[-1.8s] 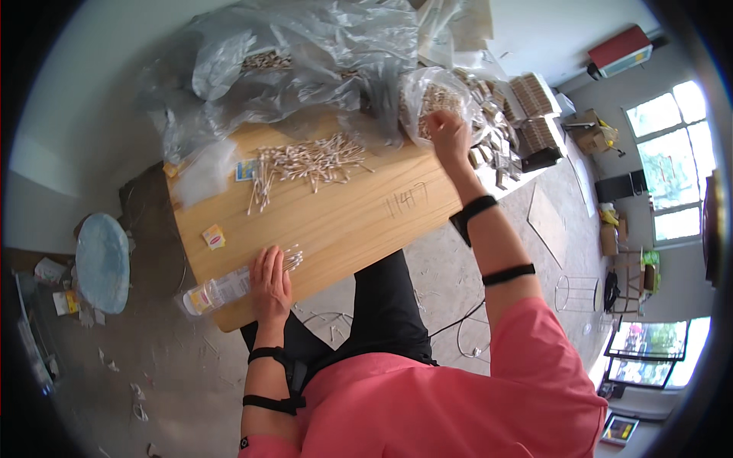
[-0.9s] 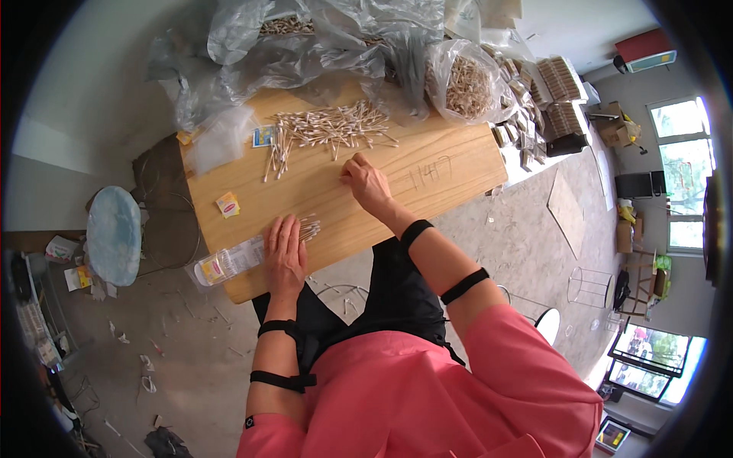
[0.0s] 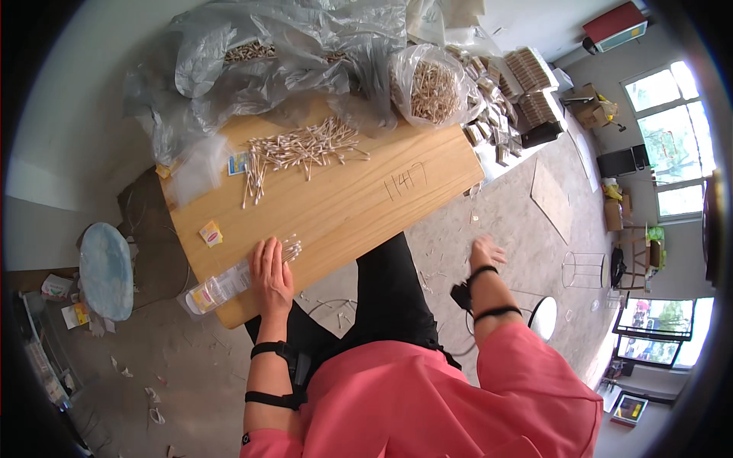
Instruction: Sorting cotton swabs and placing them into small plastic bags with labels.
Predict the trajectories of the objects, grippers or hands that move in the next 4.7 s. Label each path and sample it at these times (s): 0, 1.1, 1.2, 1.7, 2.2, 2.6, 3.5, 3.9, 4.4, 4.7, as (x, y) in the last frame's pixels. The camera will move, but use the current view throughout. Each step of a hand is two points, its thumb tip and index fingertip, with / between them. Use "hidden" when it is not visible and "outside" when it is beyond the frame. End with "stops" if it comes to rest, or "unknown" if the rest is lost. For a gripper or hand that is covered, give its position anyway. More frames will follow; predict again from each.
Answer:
wooden cotton swab: hidden (328, 196) (325, 199) (298, 206) (302, 206) (302, 206) (274, 223) (290, 235) hidden hidden
left hand: (283, 263)/(275, 243) (266, 277)/(258, 256) (265, 277)/(257, 256) (267, 276)/(259, 256) (268, 277)/(258, 256) (266, 279)/(257, 257) (270, 277)/(260, 256) stops
right hand: (464, 223)/(472, 216) (346, 188)/(348, 186) (343, 201)/(345, 197) (310, 208)/(312, 200) (358, 162)/(360, 160) (319, 168)/(323, 163) (289, 220)/(288, 215) (304, 230)/(303, 225) (272, 208)/(271, 206) (271, 206)/(272, 202)

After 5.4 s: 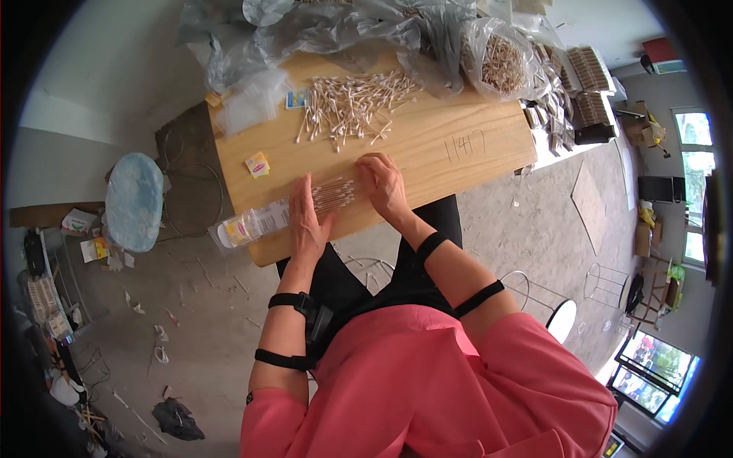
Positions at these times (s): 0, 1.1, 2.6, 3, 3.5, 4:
bunch of aligned cotton swabs: (333, 195) (313, 203) stops
left hand: (336, 206)/(305, 173) (287, 222)/(267, 199) (299, 207)/(294, 208) (286, 226)/(281, 227) (253, 272)/(247, 265) (294, 202)/(287, 205)
right hand: (357, 174)/(354, 169) (324, 217)/(317, 178) (328, 213)/(314, 185) stops

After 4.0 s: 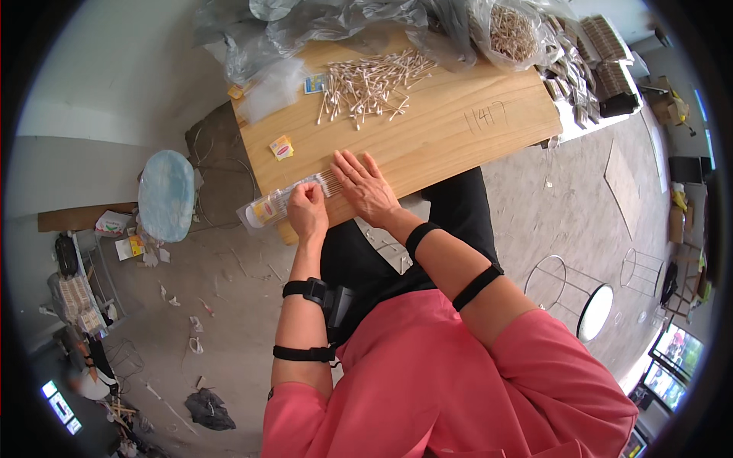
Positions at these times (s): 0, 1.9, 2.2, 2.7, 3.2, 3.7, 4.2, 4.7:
wooden cotton swab: hidden hidden hidden hidden (335, 166) (403, 182) (520, 53) hidden
left hand: (319, 184)/(313, 187) (315, 216)/(296, 194) (323, 178)/(318, 181) (313, 178)/(311, 185) (301, 169)/(313, 164) (381, 183)/(394, 182) (363, 202)/(350, 174) (329, 230)/(330, 218)
right hand: (349, 190)/(334, 163) (353, 187)/(341, 160) (351, 187)/(337, 162) (348, 188)/(337, 158) (347, 170)/(341, 182) (423, 187)/(398, 198) (533, 32)/(524, 40) (369, 145)/(373, 143)

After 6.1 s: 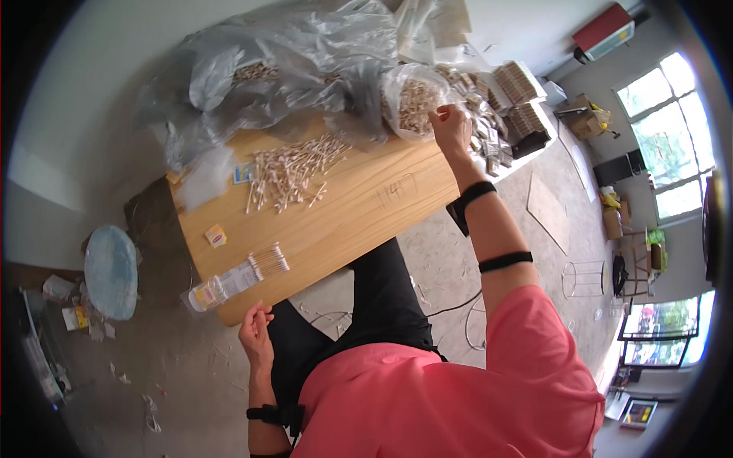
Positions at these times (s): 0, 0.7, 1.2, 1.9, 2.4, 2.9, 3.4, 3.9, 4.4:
wooden cotton swab: hidden hidden hidden hidden hidden (308, 200) (290, 221) (263, 247) hidden
left hand: (259, 310)/(261, 301) (266, 311)/(268, 304) (267, 304)/(269, 297) (250, 256)/(236, 229) (249, 264)/(228, 245) (251, 263)/(233, 245) (253, 262)/(237, 243) (249, 262)/(229, 244) (254, 253)/(230, 240)
right hand: (423, 115)/(431, 115) (296, 192)/(297, 189) (271, 229)/(273, 219) (278, 230)/(269, 224) (324, 190)/(327, 185) (311, 193)/(320, 190) (297, 218)/(302, 214) (272, 243)/(271, 239) (281, 240)/(274, 227)

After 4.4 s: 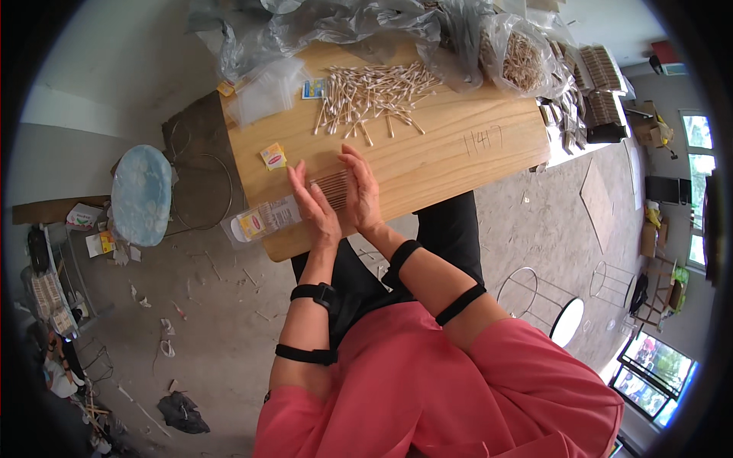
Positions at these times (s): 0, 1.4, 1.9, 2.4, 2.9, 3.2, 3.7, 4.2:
bunch of aligned cotton swabs: (331, 191) (316, 201) (316, 206) (313, 202) (282, 214) (278, 215) (275, 215) (271, 216)
left hand: (316, 182)/(288, 164) (300, 238)/(273, 215) (343, 237)/(309, 186) (300, 237)/(254, 204) (294, 238)/(257, 204) (292, 240)/(258, 206) (297, 247)/(264, 205) (232, 212)/(243, 214)
right hand: (349, 171)/(342, 155) (326, 214)/(313, 181) (323, 206)/(314, 178) (329, 203)/(318, 175) (305, 217)/(293, 186) (296, 220)/(285, 189) unknown

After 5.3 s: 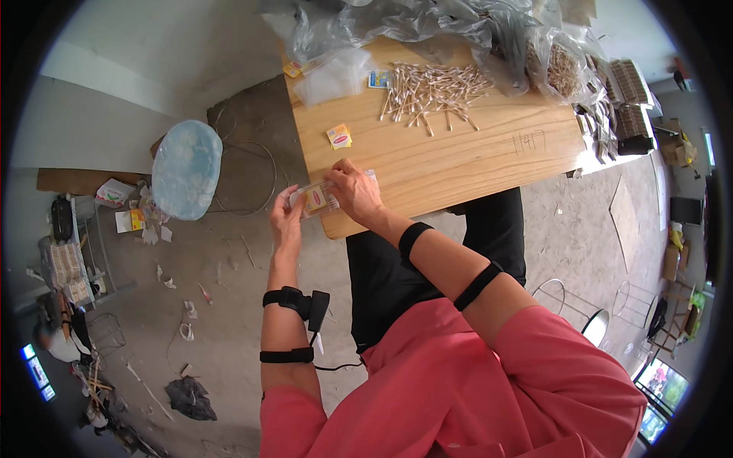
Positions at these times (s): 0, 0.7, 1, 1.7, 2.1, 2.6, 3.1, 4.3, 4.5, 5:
bunch of aligned cotton swabs: (326, 194) (327, 194) (329, 192) (322, 196) (322, 196) (312, 199) stops
wooden cotton swab: hidden hidden hidden hidden hidden hidden hidden (429, 159) (426, 158) (420, 172)
left hand: (302, 193)/(297, 185) (322, 201)/(309, 176) (345, 218)/(324, 178) (285, 189)/(289, 194) (299, 185)/(302, 197) (471, 264)/(463, 272) unknown
right hand: (332, 187)/(326, 177) (333, 187)/(331, 179) (351, 191)/(347, 179) (340, 179)/(331, 161) (335, 182)/(326, 165) (426, 139)/(435, 136) (434, 140)/(438, 140) (439, 162)/(441, 160) (452, 156)/(453, 154) (506, 121)/(508, 119)

